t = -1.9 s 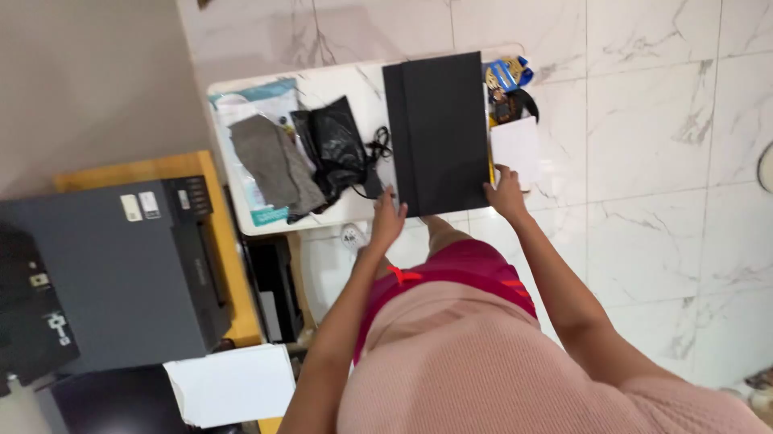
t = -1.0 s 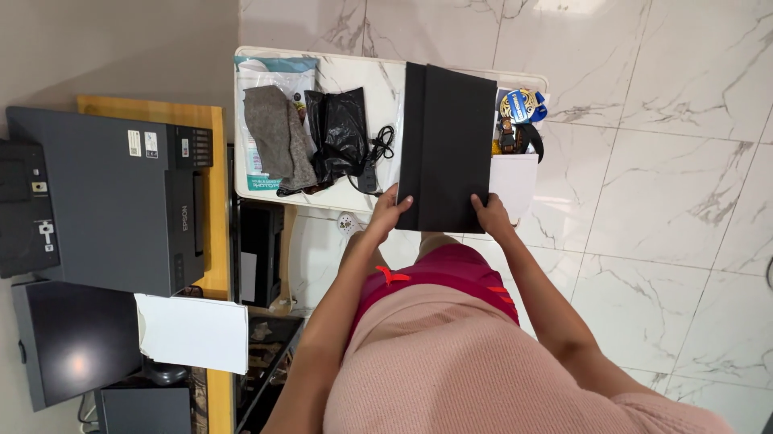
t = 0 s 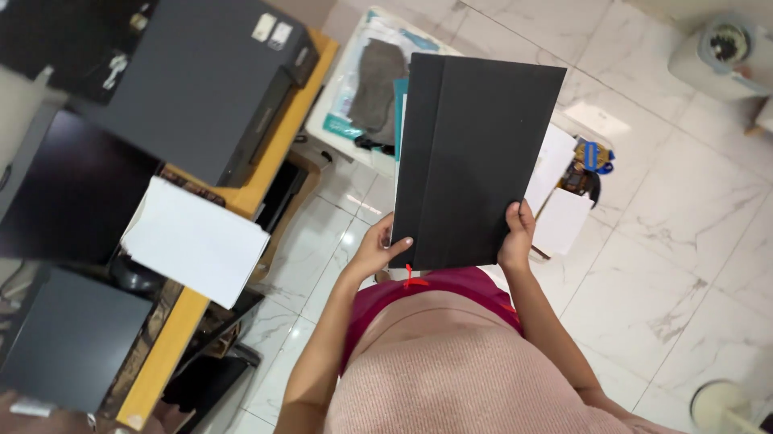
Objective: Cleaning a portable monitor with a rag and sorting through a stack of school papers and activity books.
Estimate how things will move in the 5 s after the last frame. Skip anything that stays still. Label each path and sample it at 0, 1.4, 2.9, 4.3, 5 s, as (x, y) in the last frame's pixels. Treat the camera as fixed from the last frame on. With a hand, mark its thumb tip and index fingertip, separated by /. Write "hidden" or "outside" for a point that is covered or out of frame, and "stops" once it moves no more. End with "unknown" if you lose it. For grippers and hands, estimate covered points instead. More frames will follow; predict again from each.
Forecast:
black folder: (471, 163) (488, 162) (454, 161) (229, 178) (75, 164)
gray rag: (378, 88) (378, 88) (378, 88) (372, 84) (280, 82)
teal A4 paper pack: (400, 115) (519, 116) stops
white paper sheets: (402, 133) (443, 136) stops
left hand: (413, 241)/(413, 213) (458, 159)/(453, 149) (386, 177)/(399, 175) (94, 166)/(94, 119) (48, 184)/outside
right hand: (514, 202)/(505, 191) (531, 163)/(527, 153) (494, 149)/(494, 139) (366, 131)/(373, 104) (292, 75)/(292, 71)

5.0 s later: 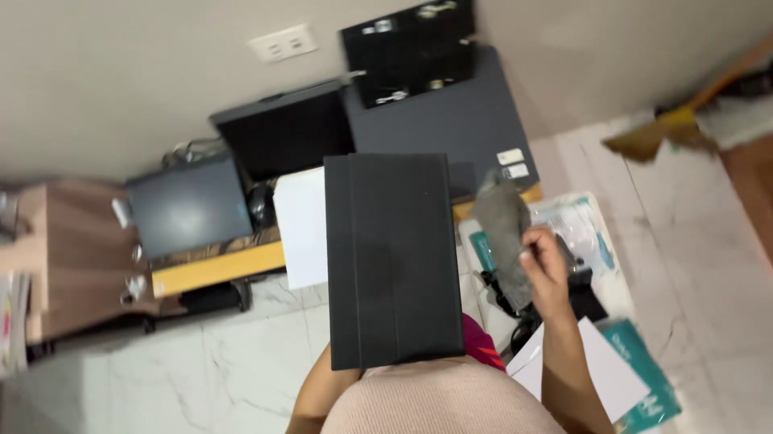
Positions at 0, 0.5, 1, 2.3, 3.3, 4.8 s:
black folder: (393, 259) (267, 337) (285, 361) (251, 394) (161, 417) outside
gray rag: (507, 235) (236, 373) (171, 404) (157, 431) (172, 428) outside
left hand: (365, 253)/(366, 197) (264, 386)/(237, 352) (259, 368)/(258, 336) outside outside/(181, 402) outside
right hand: (524, 247)/(525, 242) (289, 346)/(260, 329) (214, 415)/(168, 390) (204, 430)/(173, 426) (220, 431)/(224, 412) outside

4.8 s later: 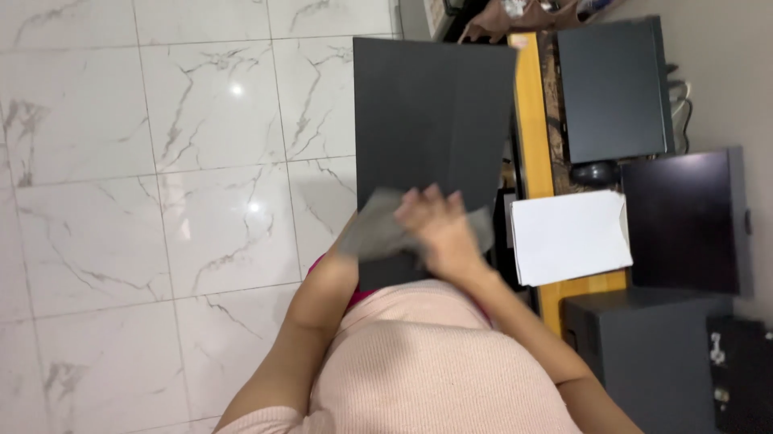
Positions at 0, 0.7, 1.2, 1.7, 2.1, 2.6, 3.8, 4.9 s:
black folder: (425, 157) (560, 203) (584, 238) (565, 309) (599, 391) (569, 380) (651, 404) (637, 391)
gray rag: (405, 229) (646, 291) (661, 359) (627, 432) outside outside (678, 377) (688, 406)
left hand: (334, 159)/(320, 129) (504, 130)/(510, 119) (526, 145)/(530, 142) (552, 154)/(562, 182) (575, 266)/(590, 277) (599, 311)/(610, 303) (628, 340)/(656, 312) (618, 332)/(617, 308)
right hand: (432, 231)/(401, 206) (610, 281)/(629, 278) (626, 346)/(651, 351) (631, 392)/(640, 405) outside outside (668, 370)/(691, 374) (670, 382)/(694, 396)

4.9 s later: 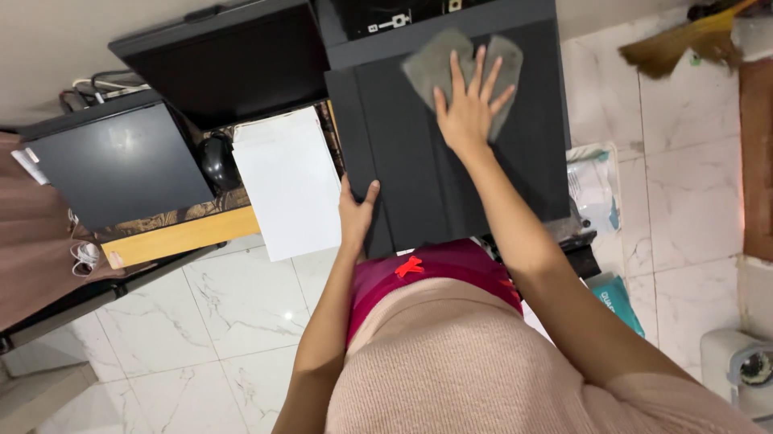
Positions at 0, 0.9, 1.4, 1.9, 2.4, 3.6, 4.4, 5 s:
black folder: (449, 139) (454, 130) (449, 134) (444, 153) (455, 154) (445, 145) (447, 140) (449, 138)
gray rag: (461, 75) (419, 190) (411, 168) (498, 193) (424, 155) (467, 66) (379, 143) (446, 176)
right hand: (432, 101)/(449, 64) (417, 218)/(405, 189) (421, 203)/(421, 174) (506, 221)/(498, 194) (414, 180)/(411, 161) (448, 83)/(453, 44) (379, 172)/(368, 139) (435, 200)/(429, 171)

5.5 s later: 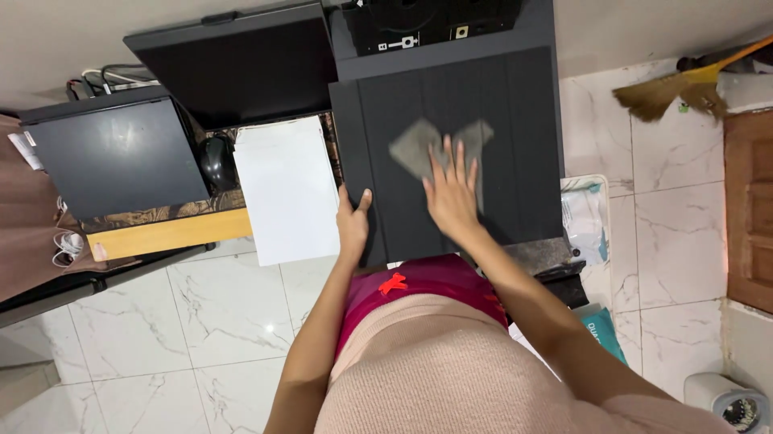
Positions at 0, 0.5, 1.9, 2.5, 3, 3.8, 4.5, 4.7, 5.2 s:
black folder: (449, 157) (439, 157) (448, 154) (455, 166) (452, 162) (448, 148) (442, 119) stops
gray rag: (441, 151) (525, 69) (434, 161) (574, 227) (532, 249) (530, 241) (514, 186) (486, 179) (499, 192)
black plastic printer disc tray: (429, 22) (429, 22) (429, 22) (429, 22) (429, 22) outside (423, 135) (427, 149) (425, 154)
left hand: (366, 190)/(350, 179) (367, 190)/(356, 179) (367, 192)/(351, 178) (358, 185)/(343, 175) (369, 130)/(342, 104) (344, 32)/(339, 30) (342, 157)/(337, 155) (349, 168)/(344, 163) (361, 178)/(342, 163)
right hand: (426, 179)/(433, 146) (498, 91)/(517, 61) (427, 192)/(427, 161) (577, 235)/(588, 235) (505, 241)/(502, 233) (501, 224)/(498, 224) (519, 186)/(561, 143) (490, 165)/(526, 128) (502, 156)/(525, 142)

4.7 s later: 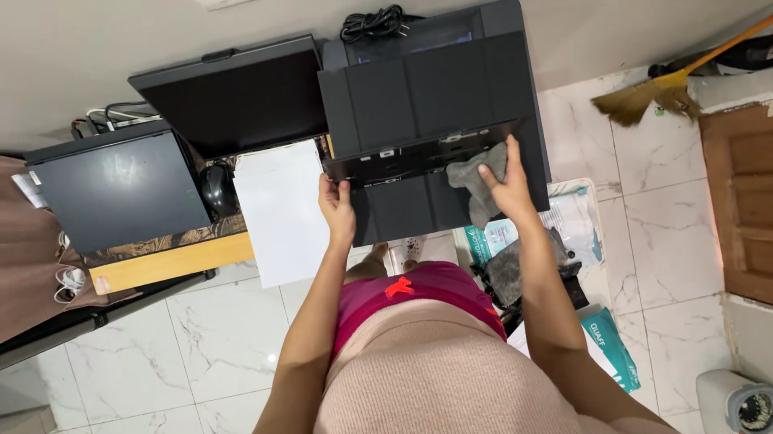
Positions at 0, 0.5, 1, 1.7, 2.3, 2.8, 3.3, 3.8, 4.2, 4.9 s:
black folder: (431, 130) (431, 130) (431, 130) (445, 112) stops
gray rag: (478, 181) (492, 192) (488, 189) (520, 198) stops
left hand: (347, 179)/(342, 174) (360, 187)/(341, 175) (373, 200)/(350, 182) (370, 213)/(355, 198) (371, 206)/(354, 190) (372, 206)/(356, 194) (364, 199)/(361, 198) (366, 196)/(361, 198) (360, 197)/(355, 201) (362, 152)/(348, 144)
right hand: (481, 167)/(511, 130) (491, 158)/(512, 143) (484, 165)/(503, 142) (530, 185)/(531, 182) (533, 177)/(536, 175) (535, 178)/(536, 174) (536, 178)/(535, 174) (532, 170)/(562, 163) (527, 176)/(550, 175) (526, 174)/(550, 175)

